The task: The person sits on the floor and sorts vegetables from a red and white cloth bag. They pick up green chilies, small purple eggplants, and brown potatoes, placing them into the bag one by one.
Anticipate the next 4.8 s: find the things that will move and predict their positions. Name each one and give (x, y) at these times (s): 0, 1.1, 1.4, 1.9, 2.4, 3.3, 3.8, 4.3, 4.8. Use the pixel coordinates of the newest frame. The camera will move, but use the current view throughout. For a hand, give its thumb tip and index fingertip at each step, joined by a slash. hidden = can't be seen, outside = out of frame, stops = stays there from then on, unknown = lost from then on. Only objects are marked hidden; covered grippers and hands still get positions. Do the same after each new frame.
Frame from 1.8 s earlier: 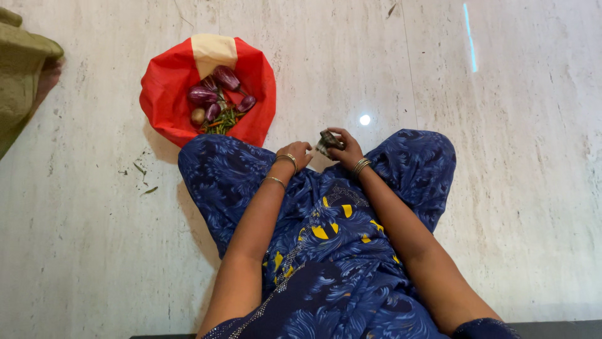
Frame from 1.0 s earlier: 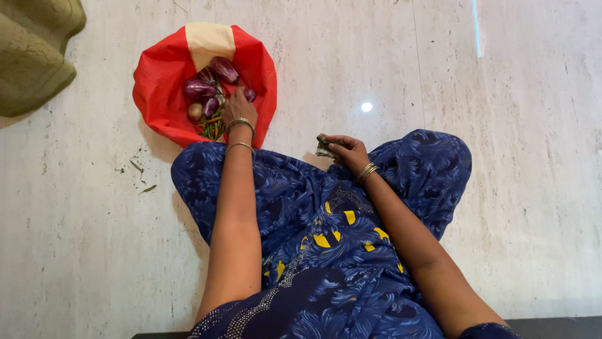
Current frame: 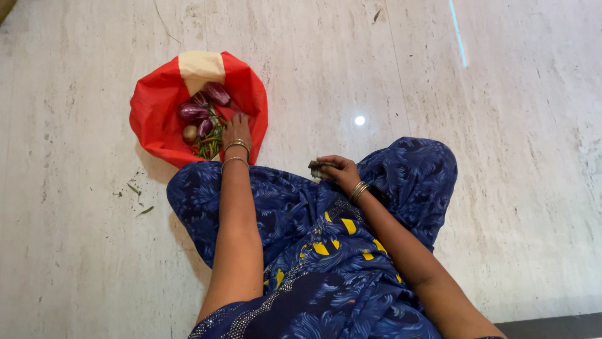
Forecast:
small dark wiping cloth: (319, 169) (317, 154) (317, 158) (312, 163) (309, 166) (308, 168) (323, 158) (307, 173) (325, 158)
small purple eggplant: hidden (298, 156) (308, 166) (304, 162) (305, 160) (304, 158) (314, 165) (300, 158) (315, 166)
left hand: (245, 129)/(247, 113) (291, 156)/(299, 148) (305, 157)/(311, 156) (299, 152)/(309, 151) (297, 152)/(307, 150) (295, 150)/(306, 150) (308, 154)/(317, 157) (294, 148)/(299, 148) (311, 154)/(319, 164)
right hand: (323, 169)/(319, 159) (323, 155)/(321, 145) (320, 158)/(316, 151) (319, 163)/(313, 158) (314, 171)/(308, 165) (313, 175)/(306, 168) (326, 157)/(322, 151) (312, 177)/(303, 172) (328, 156)/(324, 151)

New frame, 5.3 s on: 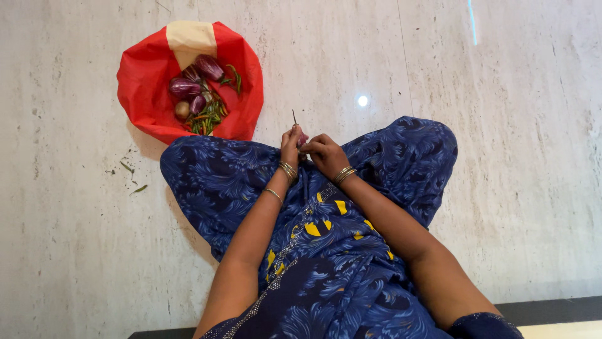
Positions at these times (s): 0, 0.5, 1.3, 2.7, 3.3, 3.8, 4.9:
small dark wiping cloth: (304, 153) (317, 139) (323, 138) (316, 134) (331, 117) (342, 105) (322, 144)
small purple eggplant: (301, 139) (310, 147) (314, 146) (304, 127) (314, 46) (317, 53) (317, 53)
left hand: (295, 127)/(298, 131) (304, 131)/(314, 134) (309, 132)/(317, 139) (293, 125)/(308, 128) (295, 124)/(301, 126) (272, 98)/(261, 90) (217, 107)/(219, 104)
right hand: (311, 153)/(304, 149) (320, 141)/(317, 134) (323, 137)/(319, 130) (308, 140)/(304, 117) (331, 66)/(315, 51) (340, 108)/(345, 93) (323, 147)/(321, 132)

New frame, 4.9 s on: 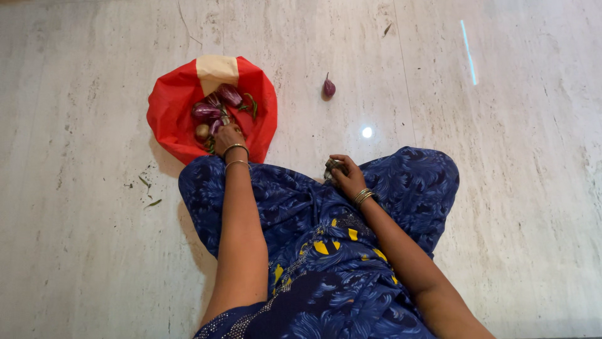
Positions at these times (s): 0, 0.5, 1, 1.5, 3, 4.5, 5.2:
left hand: (236, 132)/(238, 129) (234, 119)/(233, 113) (318, 161)/(316, 157) (322, 167)/(321, 158) (324, 166)/(323, 156) (317, 154)/(318, 148) (287, 132)/(283, 124)
right hand: (333, 171)/(332, 157) (330, 173)/(327, 161) (333, 166)/(330, 158) (330, 169)/(326, 160) (327, 169)/(325, 163) (325, 170)/(319, 163) (327, 165)/(321, 156)

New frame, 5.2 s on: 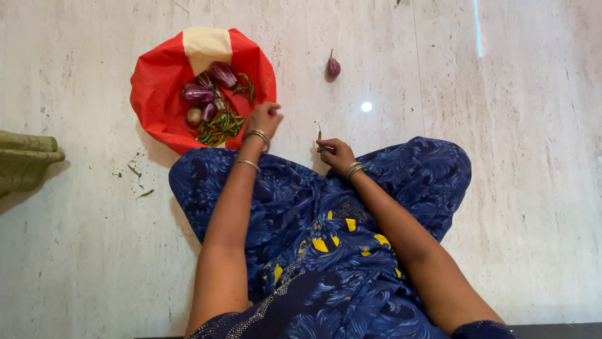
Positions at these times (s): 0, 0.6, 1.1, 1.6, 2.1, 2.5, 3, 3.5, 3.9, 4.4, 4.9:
small dark wiping cloth: (325, 150) (336, 133) (328, 145) (331, 143) (325, 149) (326, 149) (329, 145) (327, 146) (323, 150) (323, 151) (320, 157)
orange chili: (320, 137) (324, 118) stops
left hand: (281, 116)/(277, 107) (225, 123)/(225, 122) (260, 113)/(262, 104) (314, 150)/(313, 141) (315, 144)/(310, 134) (320, 149)/(319, 136) (323, 150)/(324, 141) (323, 152)/(322, 141) (319, 146)/(319, 135) (315, 145)/(318, 137) (311, 137)/(312, 131)
right hand: (324, 152)/(318, 142) (333, 135)/(331, 123) (329, 152)/(329, 136) (335, 146)/(330, 141) (328, 151)/(324, 143) (328, 152)/(323, 143) (334, 146)/(331, 137) (333, 147)/(328, 138) (326, 153)/(322, 145) (327, 154)/(322, 147) (324, 160)/(315, 146)

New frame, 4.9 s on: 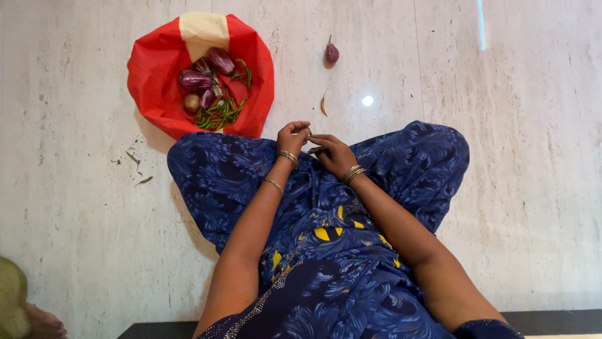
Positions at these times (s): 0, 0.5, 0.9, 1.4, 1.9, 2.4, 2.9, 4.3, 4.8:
small dark wiping cloth: (316, 150) (326, 135) (325, 130) (329, 132) (318, 135) (319, 138) (318, 136) (323, 136) (326, 128)
green chili: (309, 134) (325, 113) (321, 109) stops
green chili: hidden hidden hidden hidden (300, 124) (313, 133) (314, 133) (318, 120) (308, 113)
left hand: (307, 130)/(308, 124) (241, 95)/(242, 95) (225, 112)/(227, 113) (223, 106)/(221, 102) (300, 128)/(299, 120) (315, 138)/(313, 129) (315, 137)/(313, 128) (227, 104)/(223, 99) (217, 115)/(215, 116)
right hand: (320, 152)/(311, 138) (332, 135)/(326, 121) (331, 130)/(324, 119) (334, 134)/(326, 122) (323, 139)/(320, 131) (321, 140)/(318, 131) (321, 140)/(319, 131) (324, 136)/(318, 126) (328, 127)/(323, 118)

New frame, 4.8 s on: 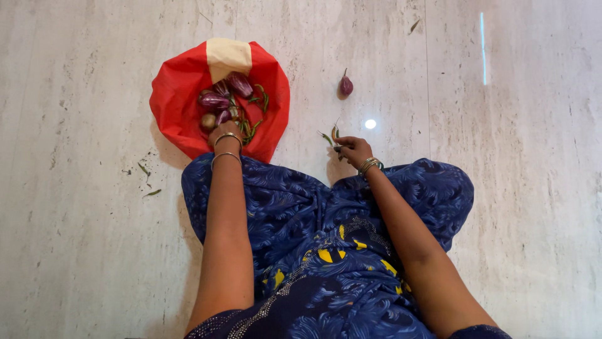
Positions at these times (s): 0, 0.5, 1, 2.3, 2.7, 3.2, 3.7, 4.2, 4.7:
small dark wiping cloth: (340, 150) (333, 159) (333, 167) (332, 167) (329, 169) (328, 170) (327, 170) (335, 178) (328, 173)
orange-green chili: hidden (269, 129) (304, 151) (325, 161) stops
left hand: (234, 130)/(232, 131) (262, 111)/(266, 107) (311, 153)/(298, 140) (326, 168)/(326, 155) (324, 166)/(325, 151) (323, 163)/(324, 154) (319, 156)/(322, 153) (319, 154)/(319, 148) (324, 155)/(324, 148)
right hand: (342, 149)/(337, 140) (334, 160)/(329, 151) (336, 170)/(333, 160) (337, 165)/(335, 156) (335, 166)/(332, 158) (333, 168)/(331, 160) (333, 170)/(329, 163) (342, 170)/(331, 166) (327, 165)/(330, 165)

